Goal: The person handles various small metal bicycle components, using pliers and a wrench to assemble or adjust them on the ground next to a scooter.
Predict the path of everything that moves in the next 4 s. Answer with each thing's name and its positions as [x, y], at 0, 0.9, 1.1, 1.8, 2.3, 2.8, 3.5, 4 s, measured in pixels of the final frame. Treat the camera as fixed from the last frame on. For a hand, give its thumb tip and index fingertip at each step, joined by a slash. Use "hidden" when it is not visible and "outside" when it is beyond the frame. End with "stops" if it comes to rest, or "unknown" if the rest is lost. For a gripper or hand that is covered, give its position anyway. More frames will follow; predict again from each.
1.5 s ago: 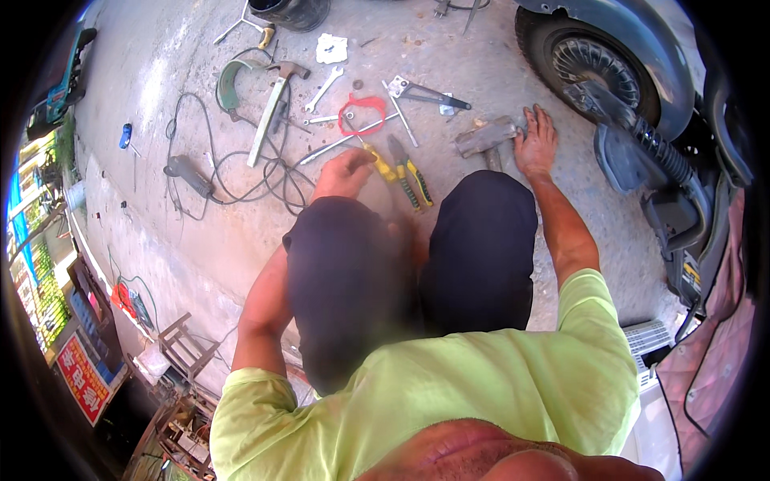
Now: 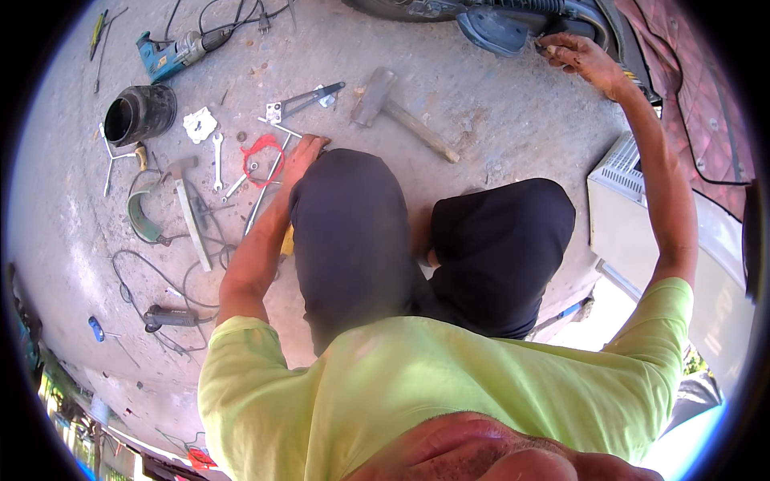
red string loop: [262, 160] [262, 160] [262, 160] [262, 160] [262, 160] [262, 160] [262, 160] [262, 189]
yellow-handled screwdriver: [296, 182] [296, 182] [296, 182] [296, 182] [296, 182] [296, 182] [296, 182] [310, 220]
left hand: [326, 157]/[327, 142] [331, 163]/[331, 145] [331, 160]/[330, 146] [334, 165]/[331, 147] [338, 160]/[339, 146] [340, 164]/[336, 148] [334, 155]/[324, 147] [313, 194]/[304, 183]
right hand: [547, 48]/[537, 38] [497, 63]/[488, 59] [425, 92]/[420, 85] [369, 103]/[364, 87] [381, 111]/[375, 94] [344, 93]/[337, 74] [340, 84]/[340, 72] [330, 78]/[330, 75]

